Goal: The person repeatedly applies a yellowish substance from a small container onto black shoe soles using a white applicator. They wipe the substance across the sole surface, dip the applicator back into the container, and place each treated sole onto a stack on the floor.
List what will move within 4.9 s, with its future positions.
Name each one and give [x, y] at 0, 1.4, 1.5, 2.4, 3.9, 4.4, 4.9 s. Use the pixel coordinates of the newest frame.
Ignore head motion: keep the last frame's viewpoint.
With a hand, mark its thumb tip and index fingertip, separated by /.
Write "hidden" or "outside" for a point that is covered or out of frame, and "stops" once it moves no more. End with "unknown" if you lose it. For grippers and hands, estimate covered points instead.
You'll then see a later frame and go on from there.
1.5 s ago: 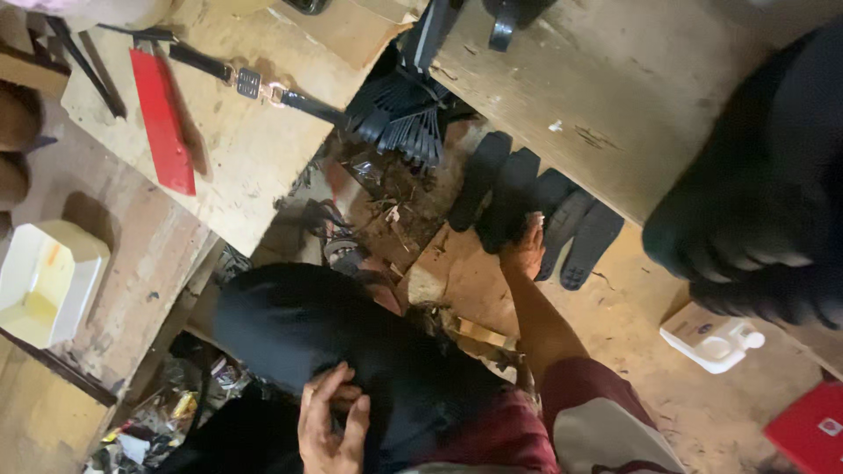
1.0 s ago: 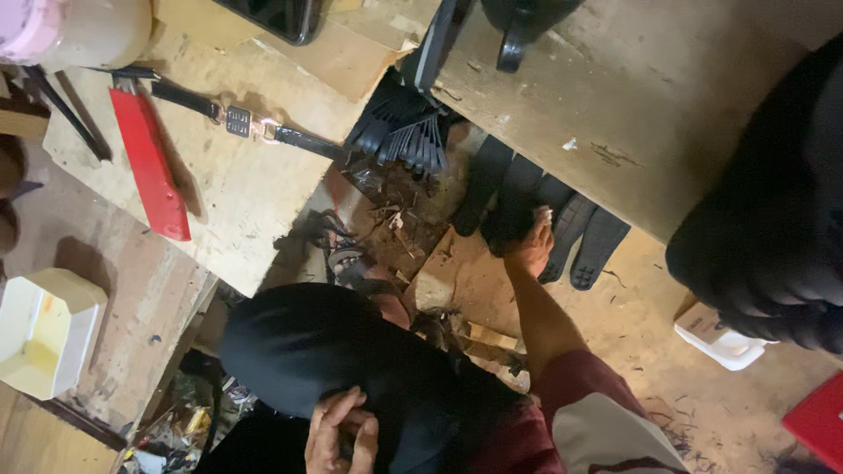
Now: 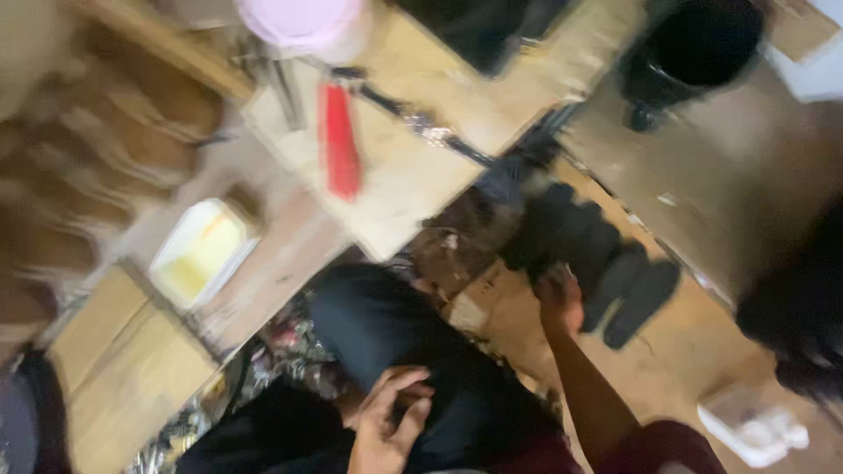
small white applicator: [564, 273] [221, 222] [229, 216] [198, 235] [191, 327] [181, 333] [145, 394]
black shoe sole: hidden outside outside [144, 347] [148, 346] [144, 341] [138, 341]
left hand: [423, 403]/[423, 377] outside outside [192, 419]/[139, 406] [204, 414]/[157, 403] [201, 413]/[151, 400] [196, 412]/[119, 405]
right hand: [537, 268]/[576, 243] [224, 228]/[213, 198] [229, 220]/[220, 193] [198, 243]/[190, 216] [198, 324]/[185, 313] [190, 334]/[180, 320] [153, 392]/[145, 386]

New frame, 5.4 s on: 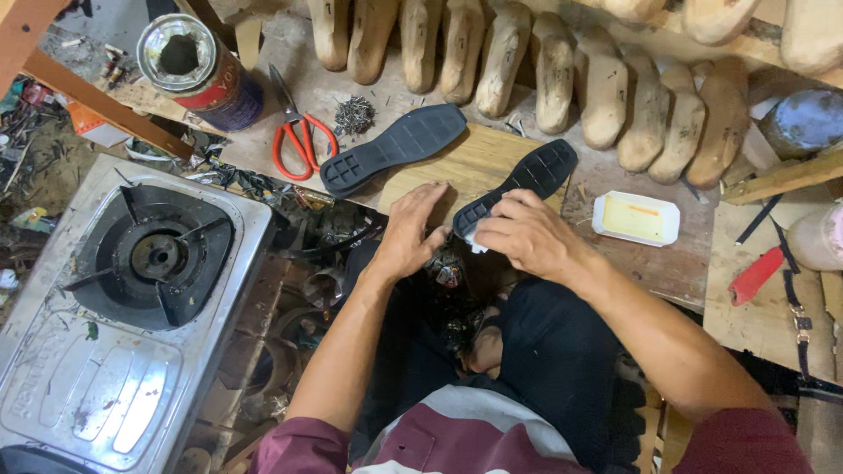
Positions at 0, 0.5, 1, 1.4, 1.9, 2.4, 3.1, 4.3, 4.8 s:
small white applicator: [476, 241] [514, 207] [564, 163] [525, 187] [565, 140] [532, 243] [569, 240] [693, 349] outside
black shoe sole: [516, 188] [517, 188] [515, 188] [508, 202] [504, 205] [499, 212] [517, 223] [618, 328] outside
left hand: [444, 234]/[443, 184] [447, 232]/[442, 183] [448, 233]/[445, 182] [469, 257]/[468, 207] [449, 253]/[435, 217] [453, 267]/[449, 233] [488, 294]/[485, 261] [510, 317]/[509, 283] [538, 337]/[552, 306]
right hand: [506, 251]/[481, 240] [519, 212]/[516, 204] [567, 172]/[569, 162] [529, 192]/[533, 178] [571, 140]/[573, 132] [534, 248]/[538, 230] [542, 293]/[582, 246] [665, 405]/[718, 360] outside/[642, 472]

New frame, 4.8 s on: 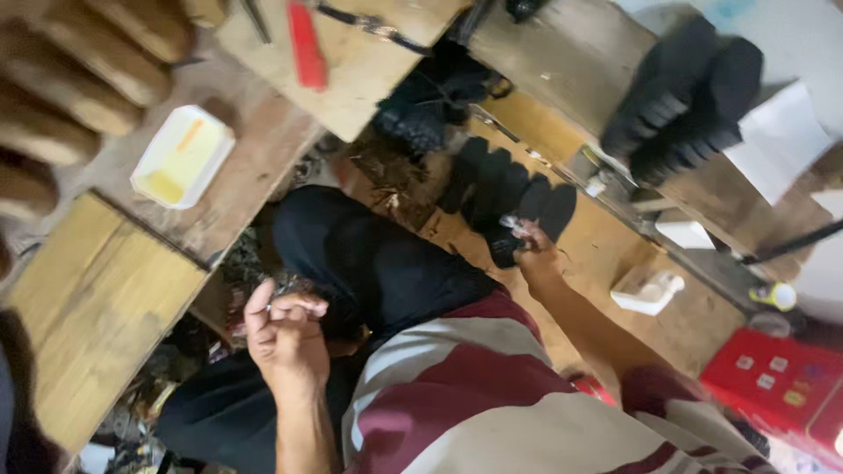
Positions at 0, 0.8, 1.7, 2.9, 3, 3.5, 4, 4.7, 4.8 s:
small white applicator: [515, 226] [588, 239] [467, 199] [198, 146] [199, 148] [198, 148] [200, 147] [131, 187] [114, 215]
black shoe sole: hidden hidden [16, 388] [105, 294] stops
left hand: [296, 313]/[270, 283] [322, 298]/[309, 271] [70, 438]/[11, 442] [171, 363]/[95, 357] [169, 366]/[98, 358] [166, 363]/[102, 356] [167, 368]/[104, 355] [172, 363]/[110, 353] [175, 365]/[114, 355]
right hand: [509, 246]/[512, 206] [585, 222]/[579, 209] [467, 196]/[469, 185] [199, 148]/[189, 125] [200, 151]/[189, 130] [202, 152]/[189, 132] [204, 149]/[191, 131] [139, 191]/[124, 174] [118, 216]/[105, 200]

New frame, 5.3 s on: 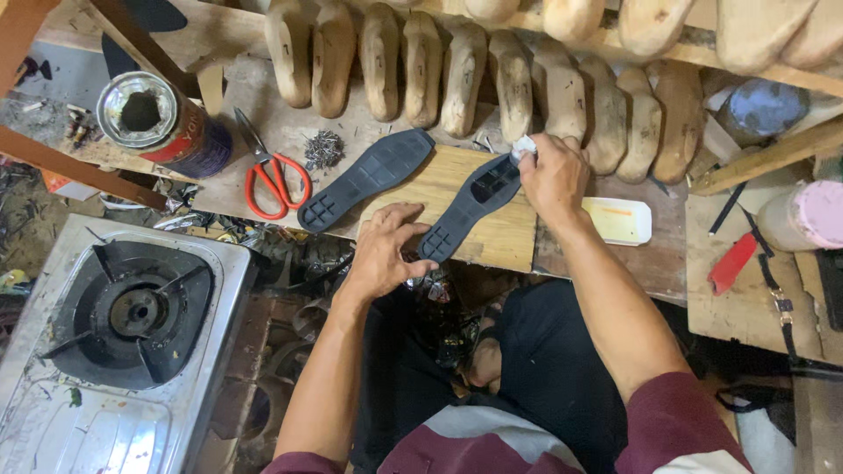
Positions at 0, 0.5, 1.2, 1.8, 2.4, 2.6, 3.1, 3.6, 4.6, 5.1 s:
small white applicator: [523, 149] [529, 147] [469, 213] [469, 193] [432, 229] [448, 251] [483, 213] [510, 186] [489, 213] [528, 270]
black shoe sole: [473, 204] [474, 205] [486, 195] stops
left hand: [432, 271]/[428, 227] [434, 272]/[428, 227] [431, 250]/[431, 211] [430, 246]/[428, 202] [407, 240]/[419, 197] [419, 236]/[419, 194] [426, 241]/[421, 195] [426, 244]/[421, 196] [426, 244]/[421, 197] [454, 255]/[445, 201]
right hand: [526, 151]/[529, 141] [530, 151]/[530, 146] [488, 204]/[486, 193] [471, 196]/[471, 188] [449, 227]/[433, 225] [470, 246]/[448, 245] [483, 224]/[479, 217] [524, 183]/[522, 176] [505, 211]/[500, 203] [539, 271]/[540, 248]

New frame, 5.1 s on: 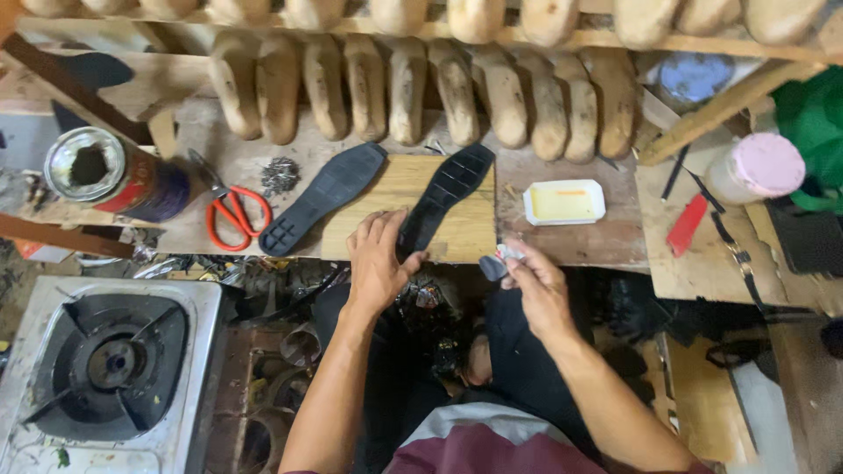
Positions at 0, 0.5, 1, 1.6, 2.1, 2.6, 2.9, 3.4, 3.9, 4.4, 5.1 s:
small white applicator: [499, 262] [480, 213] [486, 222] [455, 231] [484, 216] [492, 234] stops
black shoe sole: [443, 199] [457, 210] [464, 226] [427, 232] [424, 243] [443, 279] [454, 287] [456, 293] [457, 295] [458, 289] [464, 298]
left hand: [423, 259]/[404, 208] [455, 274]/[417, 231] [434, 241]/[415, 211] [417, 216]/[405, 189] [415, 264]/[417, 233] [425, 302]/[434, 268] [434, 311]/[445, 275] [433, 318]/[446, 280] [436, 319]/[449, 282] [434, 312]/[447, 276] [437, 322]/[453, 285]
right hand: [509, 262]/[508, 240] [463, 268]/[499, 218] [476, 276]/[508, 224] [454, 286]/[476, 230] [496, 232]/[494, 207] [508, 237]/[511, 212] [498, 240]/[497, 217] [515, 234]/[517, 213] [503, 247]/[502, 231] [518, 242]/[518, 222] [522, 241]/[519, 232]

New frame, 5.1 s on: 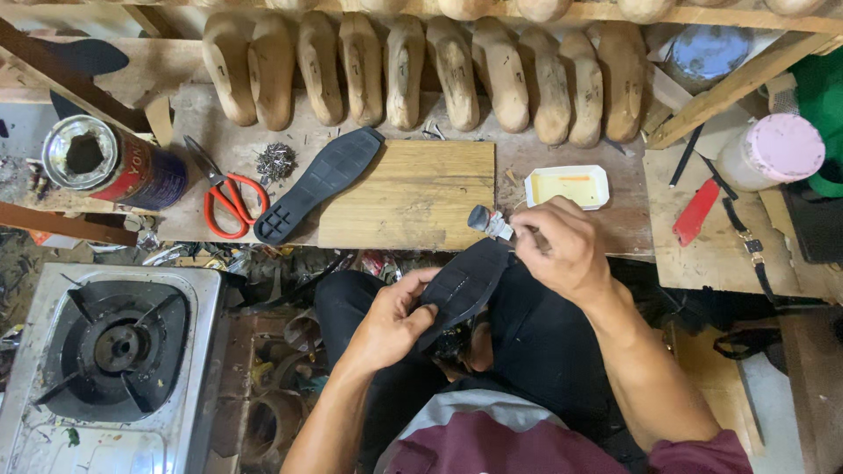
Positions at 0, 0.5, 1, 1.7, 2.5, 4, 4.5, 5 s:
black shoe sole: [461, 287] [464, 295] [480, 271] [657, 410] [653, 394] [654, 383] hidden hidden
left hand: [433, 311]/[450, 274] [436, 318]/[456, 282] [467, 291]/[468, 247] [397, 200]/[395, 186] [384, 207]/[387, 190] [411, 216]/[412, 198] [431, 224]/[433, 205] [296, 225]/[276, 196]
right hand: [519, 230]/[516, 220] [507, 247]/[503, 240] [499, 316]/[497, 280] [637, 417]/[656, 404] [637, 390]/[642, 384] [595, 343]/[587, 352] [550, 271]/[556, 257] [492, 236]/[503, 233]

